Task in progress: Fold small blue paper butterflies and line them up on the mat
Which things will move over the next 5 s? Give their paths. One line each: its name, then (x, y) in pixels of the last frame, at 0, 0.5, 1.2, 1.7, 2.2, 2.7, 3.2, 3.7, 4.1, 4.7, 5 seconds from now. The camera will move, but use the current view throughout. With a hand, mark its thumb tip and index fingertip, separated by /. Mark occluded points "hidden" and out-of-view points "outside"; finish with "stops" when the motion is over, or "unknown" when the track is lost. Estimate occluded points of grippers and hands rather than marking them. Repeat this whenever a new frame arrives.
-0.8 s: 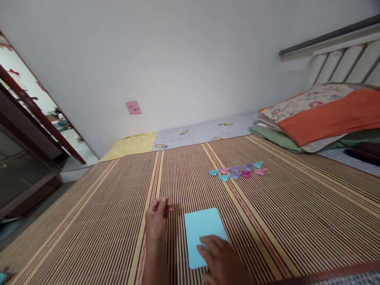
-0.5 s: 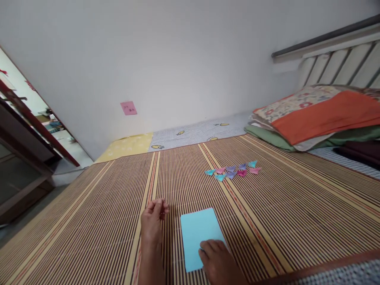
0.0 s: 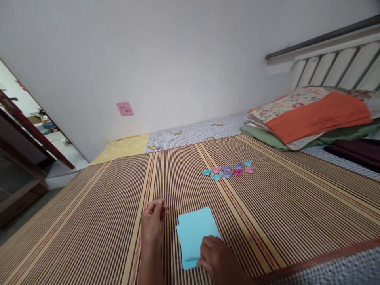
light blue paper sheet: (198, 233) (196, 197) (186, 206) (193, 199) (193, 200) (188, 191) (186, 188) (183, 192) (181, 194) (189, 201) (195, 219)
left hand: (164, 198)/(164, 201) (169, 197)/(175, 196) (177, 202)/(176, 201) (170, 199)/(167, 191) (187, 212)/(179, 192) (179, 204)/(177, 194) (171, 198)/(169, 197) (177, 197)/(176, 193) (175, 196)/(171, 190) (176, 199)/(172, 200) (189, 216)/(187, 217)
right hand: (201, 254)/(204, 261) (204, 196)/(203, 198) (194, 197)/(198, 198) (204, 189)/(207, 193) (204, 188)/(204, 190) (206, 197)/(201, 186) (202, 192)/(204, 198) (197, 196)/(204, 204) (200, 192)/(203, 197) (204, 190)/(210, 196) (205, 200)/(210, 204)

